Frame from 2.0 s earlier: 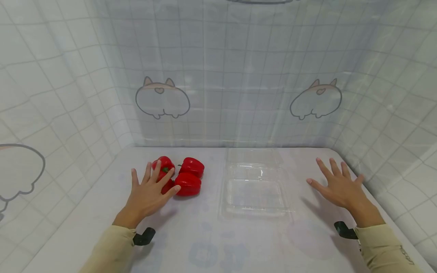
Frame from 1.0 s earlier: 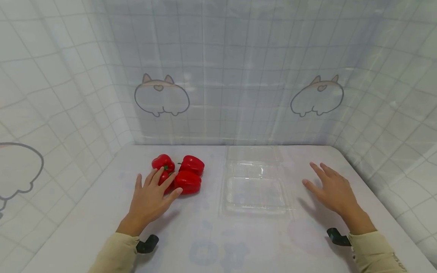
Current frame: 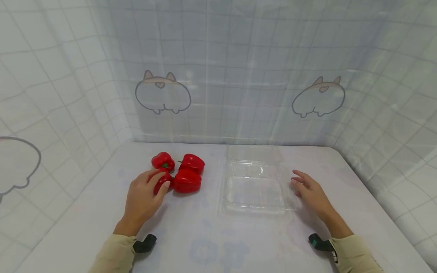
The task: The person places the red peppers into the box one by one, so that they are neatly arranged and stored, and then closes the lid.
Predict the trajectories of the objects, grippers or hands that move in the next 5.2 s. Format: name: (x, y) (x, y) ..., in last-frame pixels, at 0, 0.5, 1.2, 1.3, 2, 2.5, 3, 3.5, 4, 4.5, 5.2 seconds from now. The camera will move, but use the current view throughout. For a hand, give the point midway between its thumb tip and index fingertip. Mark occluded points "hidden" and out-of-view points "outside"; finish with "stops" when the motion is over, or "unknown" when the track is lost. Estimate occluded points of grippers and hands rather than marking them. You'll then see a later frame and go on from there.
red bell pepper: (162, 182) (162, 182) (160, 182) (160, 181) (160, 181) (158, 181) (157, 176) (161, 167) (176, 158) (190, 156) (206, 154)
left hand: (159, 181) (149, 179) (150, 182) (151, 182) (150, 182) (146, 180) (146, 173) (150, 163) (168, 155) (183, 155) (198, 151)
right hand: (289, 176) (285, 179) (280, 185) stops

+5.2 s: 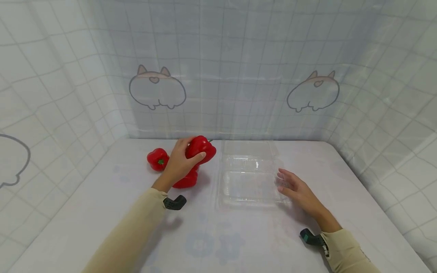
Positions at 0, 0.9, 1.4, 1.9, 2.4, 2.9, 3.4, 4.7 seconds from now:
red bell pepper: (201, 149) (214, 151) (222, 153) (228, 153) (235, 157) (238, 162) (239, 163) (243, 169)
left hand: (193, 147) (208, 149) (215, 152) (222, 153) (228, 155) (232, 160) (233, 162) (239, 168)

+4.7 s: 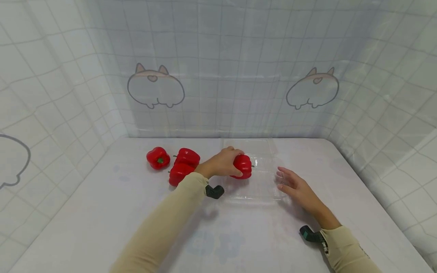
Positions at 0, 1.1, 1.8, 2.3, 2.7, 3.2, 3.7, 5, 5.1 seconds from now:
left hand: (237, 166) (237, 170) (235, 172) (234, 172) (232, 172) (223, 171) (207, 168) (169, 163) (169, 164)

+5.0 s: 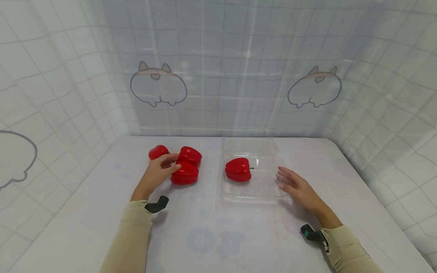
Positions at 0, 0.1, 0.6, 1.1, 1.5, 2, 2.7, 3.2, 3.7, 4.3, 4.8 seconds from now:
red bell pepper: (185, 174) (185, 174) (184, 174) (183, 175) (183, 175) (183, 173) (187, 171) (190, 170) (194, 170) (201, 172) (206, 173)
left hand: (172, 162) (172, 162) (170, 166) (169, 169) (169, 171) (168, 168) (174, 166) (178, 168) (182, 168) (194, 170) (199, 171)

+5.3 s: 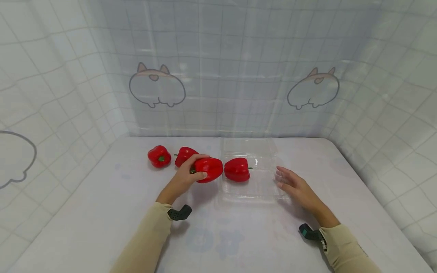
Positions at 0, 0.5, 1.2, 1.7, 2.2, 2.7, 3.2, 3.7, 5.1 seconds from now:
red bell pepper: (208, 170) (219, 163) (230, 158) (237, 155) (245, 155) (251, 155) (259, 155) (262, 156) (267, 163)
left hand: (202, 168) (212, 161) (224, 155) (231, 152) (240, 154) (246, 153) (254, 153) (257, 154) (261, 161)

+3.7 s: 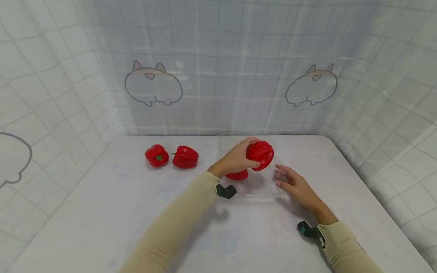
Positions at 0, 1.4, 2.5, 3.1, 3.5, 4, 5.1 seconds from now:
red bell pepper: (260, 155) (265, 162) (263, 169) stops
left hand: (255, 153) (260, 160) (258, 168) (258, 168) (258, 169) (256, 168) (232, 157)

